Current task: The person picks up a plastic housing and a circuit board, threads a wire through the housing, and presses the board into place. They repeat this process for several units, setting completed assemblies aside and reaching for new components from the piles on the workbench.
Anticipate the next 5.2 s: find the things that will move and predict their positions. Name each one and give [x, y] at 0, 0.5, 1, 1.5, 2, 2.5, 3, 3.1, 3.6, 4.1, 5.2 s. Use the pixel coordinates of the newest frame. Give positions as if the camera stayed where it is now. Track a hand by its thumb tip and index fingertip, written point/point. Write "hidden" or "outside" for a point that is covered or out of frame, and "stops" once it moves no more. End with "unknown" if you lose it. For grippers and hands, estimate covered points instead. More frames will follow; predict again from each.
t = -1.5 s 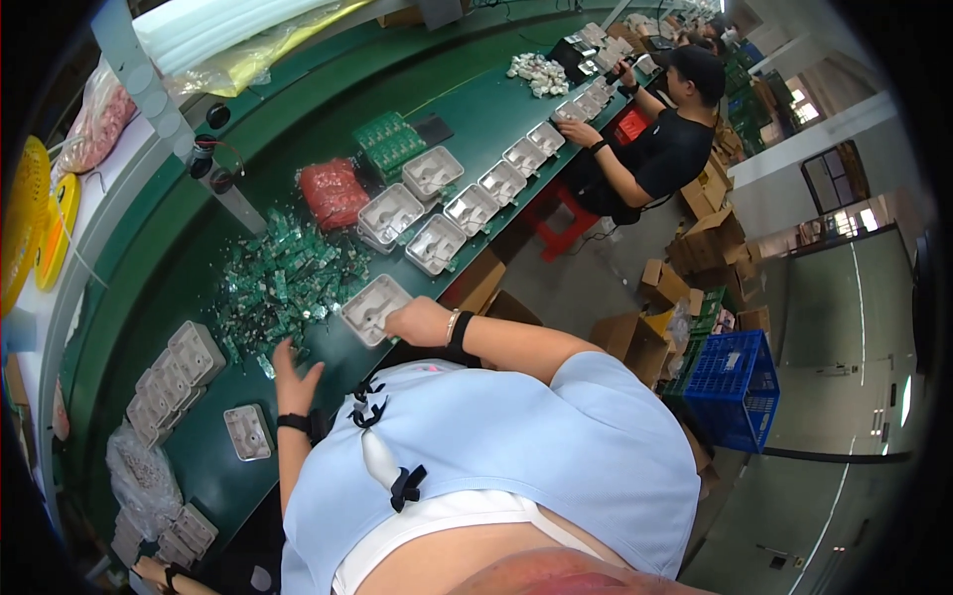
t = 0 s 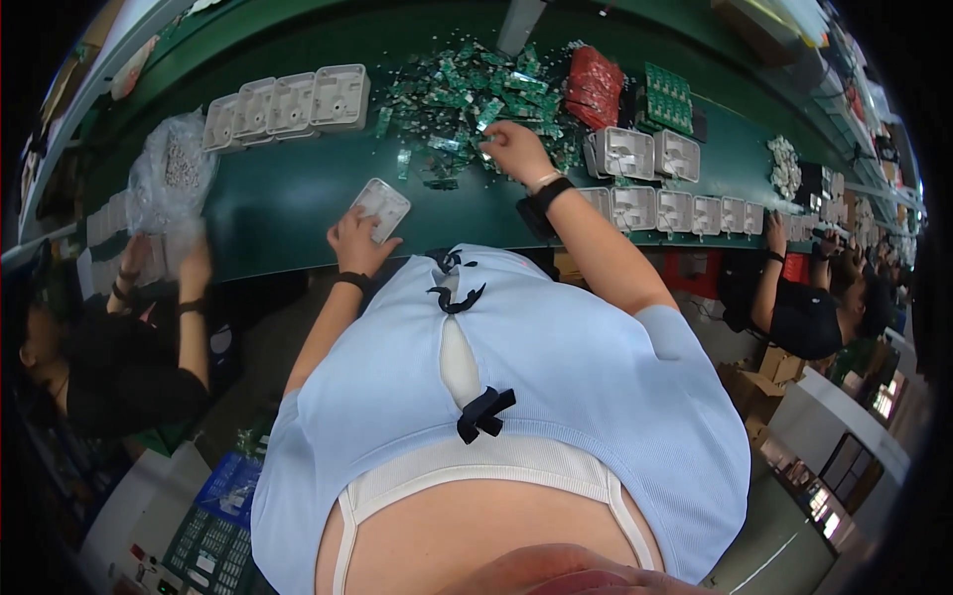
white plastic housing: [378, 210] [376, 214] [359, 201] [372, 185] [404, 138] [442, 137] [442, 140] [447, 137] [470, 129] [513, 145] [490, 157]
small green circuit board with wire: hidden hidden [513, 106] [536, 109] [541, 102] [590, 115] [509, 124] [496, 124] [471, 111] [507, 125] [504, 121]
left hand: [393, 244]/[375, 224] [385, 250]/[346, 211] [355, 234]/[321, 198] [363, 222]/[331, 171] [395, 179]/[347, 118] [430, 172]/[374, 91] [436, 178]/[382, 95] [435, 176]/[383, 94] [434, 166]/[381, 87] [467, 177]/[422, 92] [445, 192]/[424, 103]
right hand: [481, 148]/[485, 144] [463, 141]/[471, 136] [492, 122]/[494, 122] [530, 103]/[525, 106] [557, 99]/[548, 97] [532, 125]/[535, 105] [460, 152]/[459, 144] [448, 154]/[446, 145] [427, 154]/[429, 148] [460, 156]/[465, 151] [481, 142]/[486, 129]

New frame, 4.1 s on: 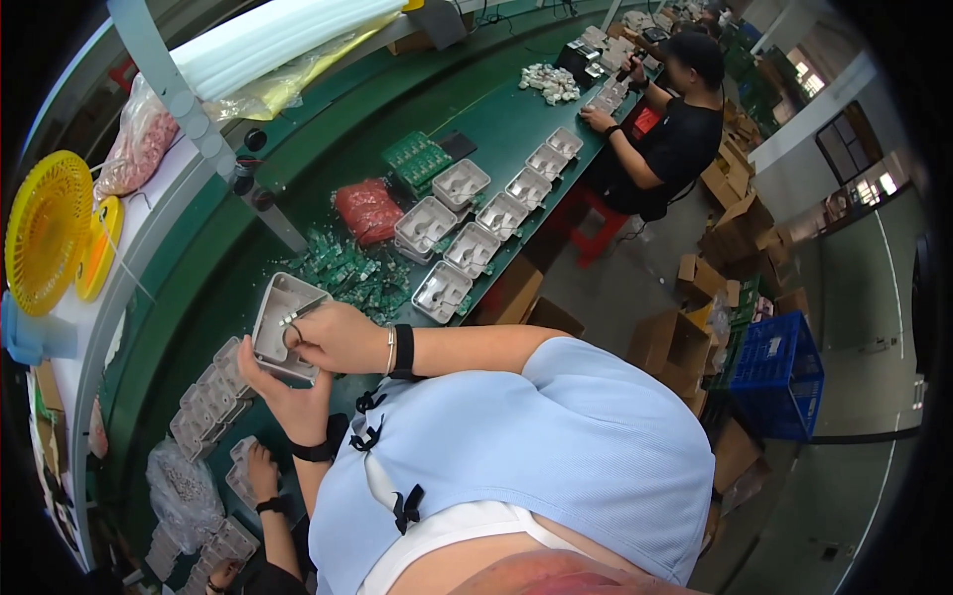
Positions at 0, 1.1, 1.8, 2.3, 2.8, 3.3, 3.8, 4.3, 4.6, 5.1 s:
white plastic housing: [290, 326] [300, 339] [321, 335] [324, 337] [317, 328] [317, 328] [327, 345] [360, 360] [396, 358] [419, 330]
small green circuit board with wire: [305, 309] [304, 308] [327, 300] [347, 318] [353, 330] [346, 347] [355, 368] [382, 382] [417, 375] [439, 346]
left hand: [319, 358]/[245, 338] [321, 377]/[257, 340] [330, 375]/[276, 327] [333, 375]/[280, 330] [334, 367]/[276, 330] [338, 365]/[277, 331] [343, 383]/[290, 344] [366, 393]/[319, 354] [396, 398]/[367, 361] [304, 428]/[271, 435]
right hand: [300, 351]/[300, 346] [304, 333]/[301, 321] [329, 296]/[335, 287] [347, 326]/[336, 311] [364, 336]/[340, 332] [360, 350]/[350, 347] [359, 363]/[346, 356] [390, 377]/[377, 378] [427, 369]/[413, 372] [444, 341]/[432, 344]

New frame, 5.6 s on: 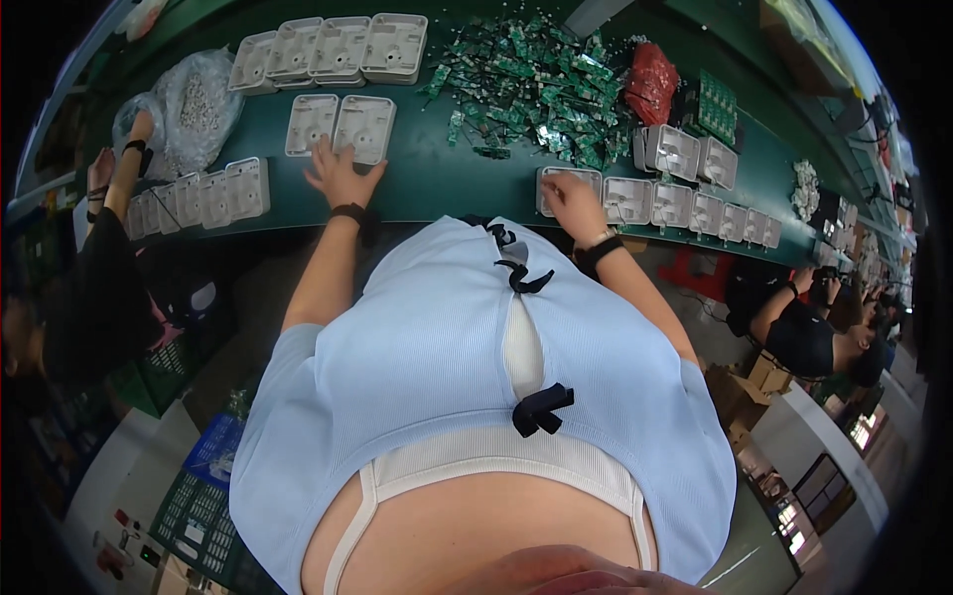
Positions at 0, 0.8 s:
white plastic housing: [363, 129] [398, 164]
left hand: [382, 165]/[353, 149] [405, 205]/[383, 175]
right hand: [546, 190]/[546, 183] [550, 76]/[545, 75]

